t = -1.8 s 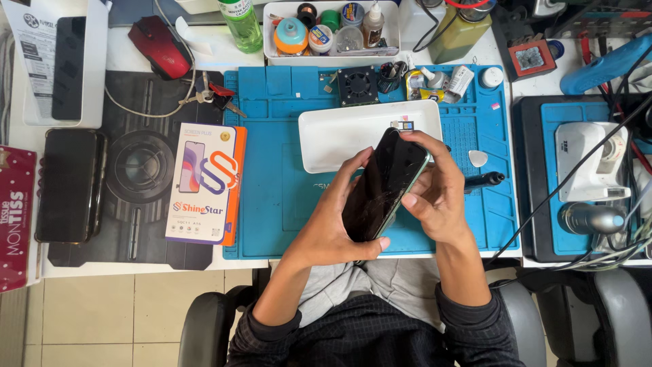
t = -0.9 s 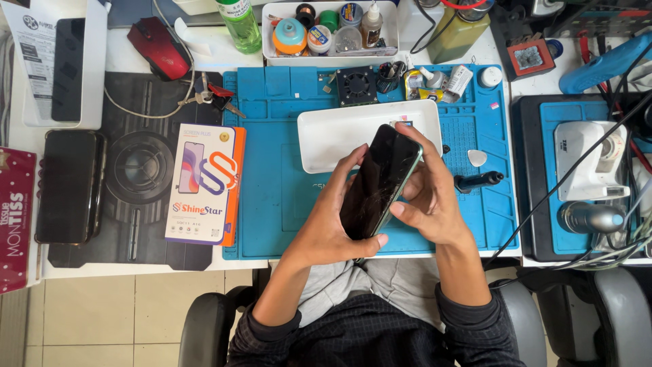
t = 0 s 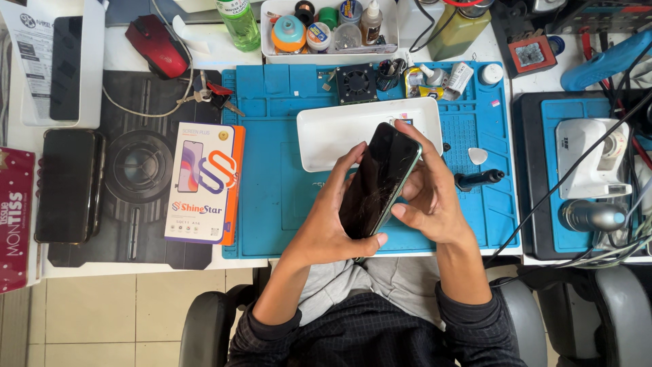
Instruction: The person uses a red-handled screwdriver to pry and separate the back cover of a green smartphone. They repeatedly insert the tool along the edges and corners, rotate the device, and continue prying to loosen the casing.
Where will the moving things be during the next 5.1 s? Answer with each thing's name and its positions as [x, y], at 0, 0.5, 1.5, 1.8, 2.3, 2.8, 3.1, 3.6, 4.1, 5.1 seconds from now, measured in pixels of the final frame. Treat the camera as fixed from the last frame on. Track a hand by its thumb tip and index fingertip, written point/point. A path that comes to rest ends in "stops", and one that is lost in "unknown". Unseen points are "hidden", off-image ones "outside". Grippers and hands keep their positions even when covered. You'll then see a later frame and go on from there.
black phone body with cracked screen: [379, 180] [379, 180] [394, 212] [403, 221] [386, 212] [375, 206] [372, 207] [372, 210] [353, 202] [352, 199]
green phone back cover: [394, 190] [394, 190] [400, 194] [406, 205] [386, 207] [375, 203] [372, 204] [372, 208] [353, 201] [352, 198]
left hand: [382, 239]/[362, 145] [385, 238]/[361, 143] [359, 228]/[393, 189] [356, 222]/[403, 206] [346, 210]/[404, 212] [347, 210]/[402, 214] [344, 213]/[396, 213] [342, 214]/[392, 214] [323, 204]/[373, 202] [320, 201]/[370, 198]
right hand: [393, 208]/[400, 126] [395, 204]/[402, 124] [455, 211]/[442, 192] [462, 214]/[446, 198] [457, 236]/[432, 210] [419, 231]/[406, 208] [426, 233]/[397, 207] [430, 241]/[401, 213] [415, 227]/[399, 213] [406, 225]/[389, 210]

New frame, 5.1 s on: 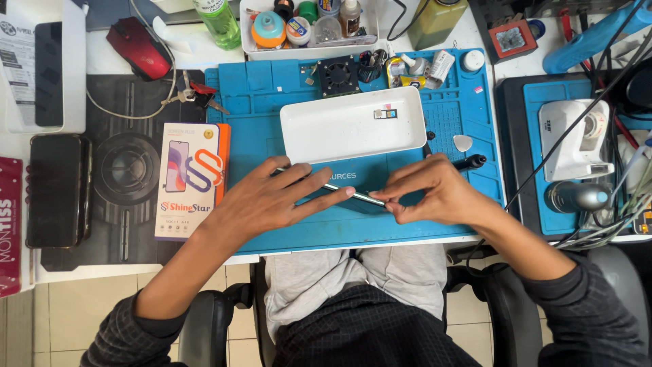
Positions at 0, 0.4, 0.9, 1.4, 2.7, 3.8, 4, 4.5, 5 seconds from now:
black phone body with cracked screen: [336, 189] [334, 189] [331, 187] [331, 190] [366, 175] stops
green phone back cover: [336, 188] [334, 188] [331, 183] [335, 180] [384, 181] stops
left hand: [305, 192]/[352, 187] [300, 195]/[349, 186] [299, 197]/[346, 182] [299, 193]/[349, 180] [385, 235]/[352, 150] [379, 222]/[350, 148] [381, 224]/[348, 147] [382, 223]/[350, 146] [384, 222]/[353, 150]
right hand: [392, 212]/[374, 198] [387, 208]/[376, 196] [386, 208]/[376, 194] [387, 205]/[376, 189] [392, 239]/[396, 202] [386, 228]/[412, 166] [388, 222]/[413, 161] [411, 197]/[409, 157] [400, 193]/[409, 160]

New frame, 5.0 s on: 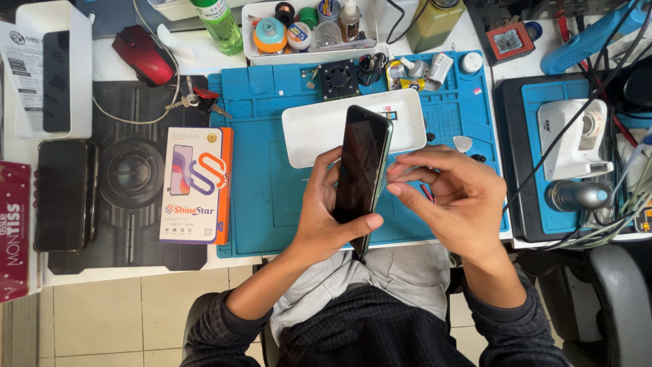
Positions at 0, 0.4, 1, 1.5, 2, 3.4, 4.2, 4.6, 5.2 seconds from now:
black phone body with cracked screen: [362, 173] [364, 177] [368, 180] [370, 182] [377, 195] [347, 146] [364, 159] [366, 172] [372, 186]
green phone back cover: [379, 179] [379, 187] [382, 190] [381, 193] [384, 204] [359, 146] [377, 158] [374, 167] [379, 180]
left hand: [381, 217]/[349, 148] [380, 210]/[354, 156] [382, 211]/[357, 160] [382, 209]/[363, 166] [383, 217]/[377, 185] [361, 146]/[343, 124] [384, 188]/[338, 133] [390, 230]/[332, 140] [391, 225]/[340, 153]
right hand: [395, 189]/[403, 156] [392, 189]/[402, 161] [392, 187]/[407, 166] [390, 193]/[407, 167] [397, 187]/[412, 140] [395, 218]/[395, 200] [388, 220]/[388, 187] [386, 214]/[390, 181] [404, 200]/[421, 149]

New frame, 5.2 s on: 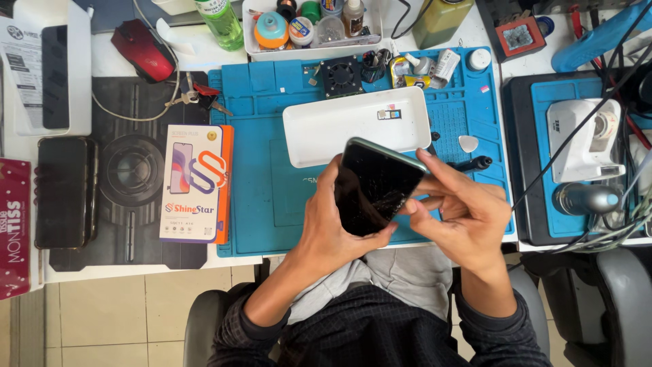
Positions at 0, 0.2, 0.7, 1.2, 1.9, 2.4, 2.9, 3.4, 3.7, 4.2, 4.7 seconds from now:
black phone body with cracked screen: [375, 188] [376, 189] [379, 193] [380, 196] [384, 202] [381, 208] [373, 210] [371, 211] [372, 214] [373, 197] [371, 199]
green phone back cover: [382, 181] [383, 183] [385, 185] [385, 188] [386, 193] [383, 195] [377, 199] [375, 200] [374, 207] [395, 188] [408, 193]
left hand: [394, 227]/[342, 153] [393, 231]/[343, 155] [389, 232]/[344, 156] [383, 232]/[354, 161] [372, 230]/[364, 165] [352, 226]/[380, 173] [343, 204]/[381, 177] [341, 204]/[388, 184] [345, 206]/[391, 201] [350, 223]/[358, 164] [370, 226]/[356, 169]
right hand: [407, 202]/[426, 151] [414, 196]/[428, 152] [422, 194]/[434, 164] [434, 189]/[436, 173] [430, 215]/[424, 184] [420, 219]/[410, 183] [413, 213]/[414, 198] [413, 213]/[415, 204] [410, 226]/[391, 195] [417, 221]/[411, 167] [415, 236]/[403, 166]

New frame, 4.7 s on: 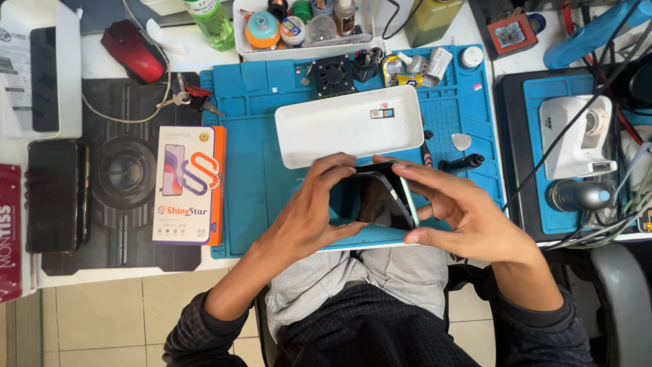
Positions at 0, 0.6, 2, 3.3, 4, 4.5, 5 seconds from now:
black phone body with cracked screen: [365, 200] [346, 157] [357, 132] [346, 130] stops
green phone back cover: [401, 194] [397, 180] [385, 176] [409, 212] [408, 211] stops
left hand: [365, 227]/[350, 170] [322, 155]/[316, 139] [361, 135]/[350, 113] [372, 224]/[370, 188] [369, 220]/[365, 184] [367, 218]/[364, 187] [364, 219]/[362, 190]
right hand: [409, 237]/[396, 167] [431, 206]/[434, 150] [425, 200]/[468, 163] [404, 188]/[426, 182] [385, 200]/[428, 159] [383, 195]/[417, 167] [410, 207]/[430, 191]

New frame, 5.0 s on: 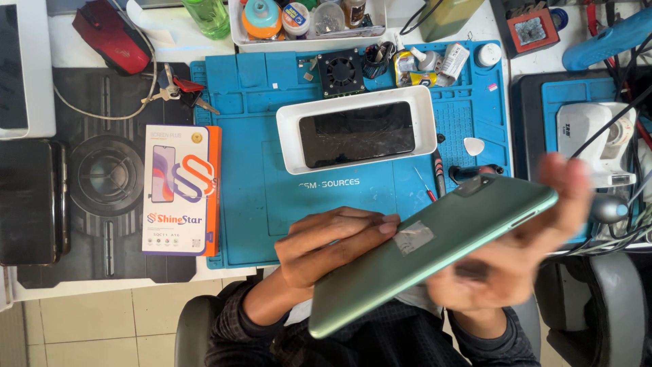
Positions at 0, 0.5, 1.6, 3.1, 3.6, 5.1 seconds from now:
green phone back cover: [433, 249] [421, 343] [388, 207] [383, 215] stops
small red-handled screwdriver: [427, 189] [427, 189] hidden [443, 204] [432, 211] [432, 216]
left hand: [386, 254]/[385, 222] [349, 333]/[379, 313] [369, 222]/[360, 195] [363, 225]/[355, 199] stops
right hand: [437, 239]/[465, 227] [505, 238]/[525, 233] [433, 230]/[445, 228] [424, 200]/[430, 193] [410, 204]/[420, 197] [413, 212]/[418, 206]

